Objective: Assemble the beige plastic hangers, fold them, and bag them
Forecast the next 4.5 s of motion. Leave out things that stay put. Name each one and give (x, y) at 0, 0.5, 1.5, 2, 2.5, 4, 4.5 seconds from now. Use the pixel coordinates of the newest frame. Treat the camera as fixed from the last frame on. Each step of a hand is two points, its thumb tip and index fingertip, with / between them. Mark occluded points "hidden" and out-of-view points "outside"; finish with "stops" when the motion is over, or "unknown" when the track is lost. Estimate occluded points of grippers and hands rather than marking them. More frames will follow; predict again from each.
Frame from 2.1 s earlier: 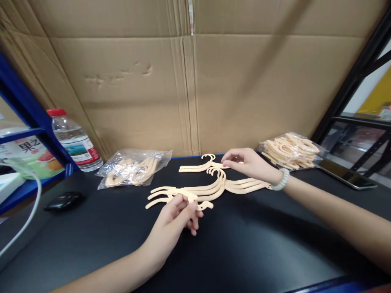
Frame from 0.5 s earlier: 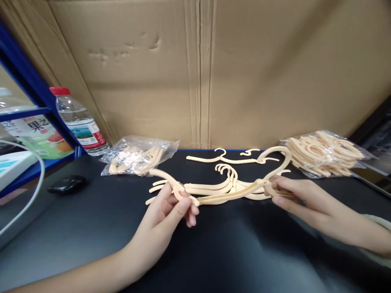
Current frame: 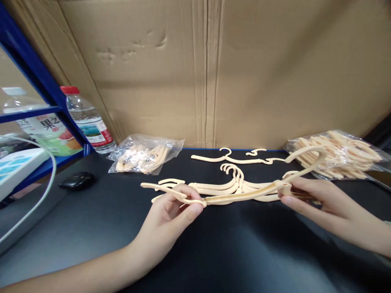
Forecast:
beige folding plastic hanger: (273, 189) (283, 193) (285, 200) (272, 202) (264, 178) (242, 186) (243, 184)
beige hanger end piece: (176, 194) (181, 190) (181, 191) (177, 190) (172, 193) (181, 184) (181, 182)
left hand: (203, 203)/(199, 207) (202, 206)/(197, 210) (205, 212)/(193, 212) (202, 205)/(190, 206) (201, 198)/(192, 201) (213, 249)/(232, 221) (211, 240)/(230, 216)

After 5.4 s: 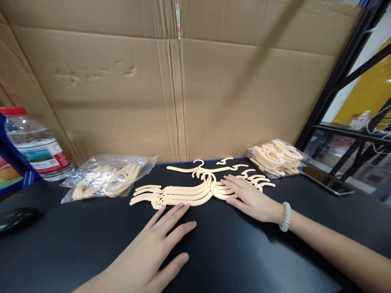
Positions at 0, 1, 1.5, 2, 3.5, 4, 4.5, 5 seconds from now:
beige folding plastic hanger: (199, 168) (199, 168) (199, 168) (199, 168) (199, 168) (198, 168) (210, 149) (226, 179)
beige hanger end piece: (224, 161) (224, 161) (224, 161) (220, 163) (163, 211) (162, 213) (162, 216) (140, 205)
left hand: (184, 252)/(198, 226) (185, 252)/(198, 223) (182, 253)/(198, 230) (182, 254)/(197, 235) (174, 210)/(180, 219) (181, 216)/(173, 223) (185, 221)/(175, 228) (168, 205)/(164, 210)
right hand: (227, 199)/(220, 182) (228, 199)/(221, 182) (229, 172)/(223, 166) (218, 163)/(215, 163) (204, 172)/(201, 172) (214, 169)/(212, 170) (230, 159)/(228, 158) (239, 187)/(231, 187)

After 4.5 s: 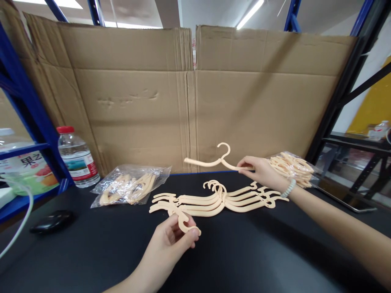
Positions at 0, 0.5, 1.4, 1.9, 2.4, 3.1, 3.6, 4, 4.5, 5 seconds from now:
beige folding plastic hanger: (221, 160) (238, 189) (237, 205) (237, 203) (238, 206) (235, 208) (231, 200) (232, 191) (228, 198) (225, 205)
beige hanger end piece: (183, 221) (164, 210) (168, 208) (174, 209) (172, 210) (170, 211) (160, 208) (161, 220) (170, 232) (170, 216)
left hand: (203, 226)/(194, 233) (187, 211)/(183, 216) (184, 218)/(178, 222) (183, 224)/(183, 225) (183, 225)/(182, 225) (188, 227)/(179, 228) (184, 217)/(172, 218) (188, 216)/(178, 222) outside (206, 282)/(214, 240)
right hand: (240, 170)/(239, 169) (251, 197)/(243, 197) (253, 209)/(242, 205) (253, 209)/(242, 207) (253, 211)/(242, 206) (253, 212)/(242, 209) (250, 218)/(240, 208) (250, 210)/(241, 203) (247, 213)/(238, 206) (246, 210)/(242, 215)

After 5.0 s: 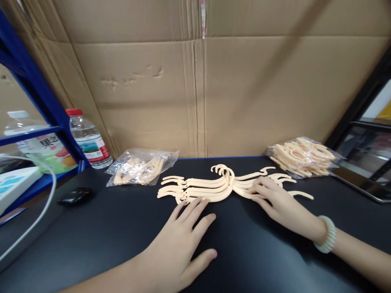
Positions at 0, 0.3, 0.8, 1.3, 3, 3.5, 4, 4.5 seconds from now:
beige folding plastic hanger: (232, 186) (232, 184) (228, 175) (226, 173) stops
beige folding plastic hanger: (233, 189) (232, 188) (228, 179) stops
beige hanger end piece: (178, 195) (179, 188) hidden hidden hidden hidden hidden hidden
beige folding plastic hanger: (232, 182) (231, 181) (227, 172) stops
beige folding plastic hanger: (229, 179) (229, 178) (225, 170) stops
left hand: (213, 255)/(221, 220) (211, 240)/(217, 213) (206, 231)/(215, 202) (201, 227)/(208, 204) (195, 214)/(204, 199) (195, 214)/(206, 198) (197, 216)/(205, 201) (197, 218)/(207, 211)
right hand: (255, 194)/(250, 199) (245, 198)/(237, 181) (235, 190)/(230, 171) (243, 187)/(231, 179) (271, 171)/(264, 171) (273, 171)/(267, 171) (262, 181)/(259, 183) (257, 182)/(257, 187)

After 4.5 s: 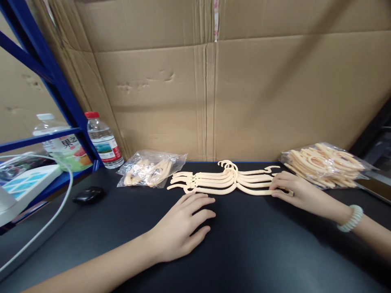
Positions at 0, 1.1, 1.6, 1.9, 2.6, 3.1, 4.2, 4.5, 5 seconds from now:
beige folding plastic hanger: (236, 186) (241, 169) (243, 161) (232, 172) (222, 175) (226, 177) (230, 227) (231, 226) (234, 228)
left hand: (206, 226)/(217, 218) (198, 204)/(193, 188) (187, 190)/(178, 175) (205, 208)/(197, 178) (207, 201)/(203, 195) (203, 196)/(196, 187) (220, 210)/(215, 214) (221, 211)/(218, 214) (227, 216)/(226, 219)
right hand: (271, 191)/(272, 195) (281, 184)/(282, 183) (282, 183)/(283, 182) (272, 194)/(273, 193) (277, 186)/(266, 184) (271, 186)/(262, 176) (251, 234)/(231, 215) (250, 237)/(230, 214) (253, 247)/(229, 221)

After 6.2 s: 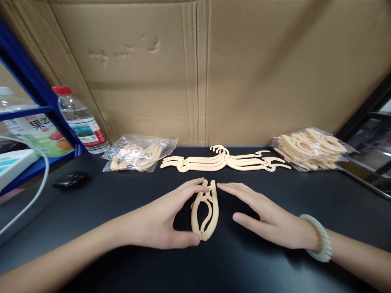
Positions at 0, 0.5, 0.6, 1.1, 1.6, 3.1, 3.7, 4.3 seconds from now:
beige folding plastic hanger: (226, 163) (226, 163) (226, 163) (226, 163) (226, 163) (229, 157) (233, 158) (217, 167)
beige folding plastic hanger: (205, 212) (215, 207) (216, 206) (213, 201) stops
left hand: (196, 242)/(210, 190) (208, 231)/(219, 203) (206, 225)/(218, 205) (203, 216)/(215, 206) (199, 215)/(212, 201) (195, 206)/(205, 200) (187, 187)/(181, 161) (193, 188)/(200, 184)
right hand: (235, 219)/(218, 187) (237, 226)/(216, 206) (236, 224)/(216, 205) (236, 221)/(218, 211) (253, 191)/(239, 184) (265, 164)/(266, 165) (265, 168)/(259, 164) (259, 174)/(252, 172)

